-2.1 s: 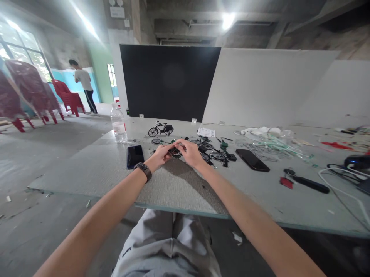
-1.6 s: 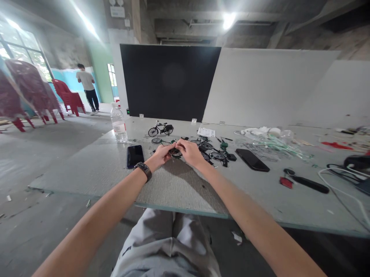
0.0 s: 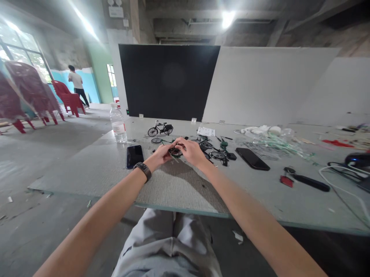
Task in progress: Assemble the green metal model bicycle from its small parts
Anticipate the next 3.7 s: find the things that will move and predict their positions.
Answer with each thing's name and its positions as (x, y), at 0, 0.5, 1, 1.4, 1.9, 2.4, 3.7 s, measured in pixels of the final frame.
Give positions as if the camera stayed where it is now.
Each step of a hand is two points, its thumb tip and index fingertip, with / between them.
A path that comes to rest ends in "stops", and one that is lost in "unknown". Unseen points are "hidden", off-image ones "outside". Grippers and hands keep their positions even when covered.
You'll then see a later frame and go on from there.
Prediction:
right hand: (177, 145)/(174, 146) (175, 157)/(172, 145) (177, 150)/(173, 146) (175, 144)/(175, 146) (176, 144)/(176, 145) (177, 144)/(177, 148) (176, 148)/(176, 150)

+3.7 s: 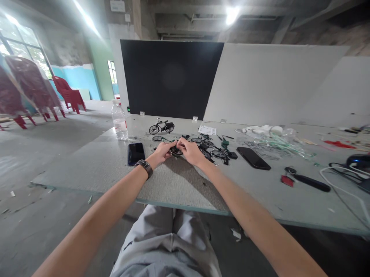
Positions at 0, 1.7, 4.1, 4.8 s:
right hand: (178, 146)/(177, 148) (182, 149)/(173, 143) (182, 137)/(180, 134) (179, 146)/(180, 147)

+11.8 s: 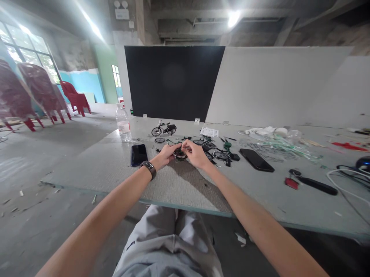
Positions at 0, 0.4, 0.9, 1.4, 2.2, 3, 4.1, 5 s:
right hand: (182, 148)/(183, 150) (183, 149)/(183, 150) (183, 149)/(181, 150) (182, 148)/(182, 150) (183, 147)/(183, 149) (183, 149)/(180, 152) (185, 155)/(179, 147) (185, 151)/(178, 146)

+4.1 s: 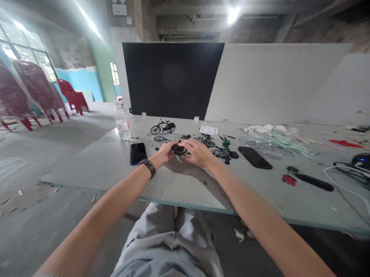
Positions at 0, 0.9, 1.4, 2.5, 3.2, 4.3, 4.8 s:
right hand: (184, 154)/(178, 146) (184, 149)/(177, 144) (183, 149)/(178, 145) (182, 148)/(178, 145) (182, 147)/(178, 145) stops

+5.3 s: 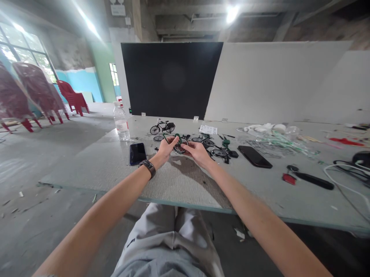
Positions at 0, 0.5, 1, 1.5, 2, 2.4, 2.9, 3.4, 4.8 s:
left hand: (180, 137)/(179, 140) (180, 136)/(179, 138) (180, 136)/(178, 138) (181, 136)/(179, 139) (181, 137)/(180, 137) (181, 138)/(181, 134) (182, 137)/(184, 134) (182, 137)/(182, 134) (184, 139)/(184, 138)
right hand: (181, 144)/(181, 146) (182, 144)/(183, 143) (182, 143)/(183, 142) (182, 143)/(183, 142) (183, 143)/(183, 140) (182, 143)/(187, 138) (184, 142)/(187, 137) (183, 143)/(187, 138) (183, 147)/(186, 141)

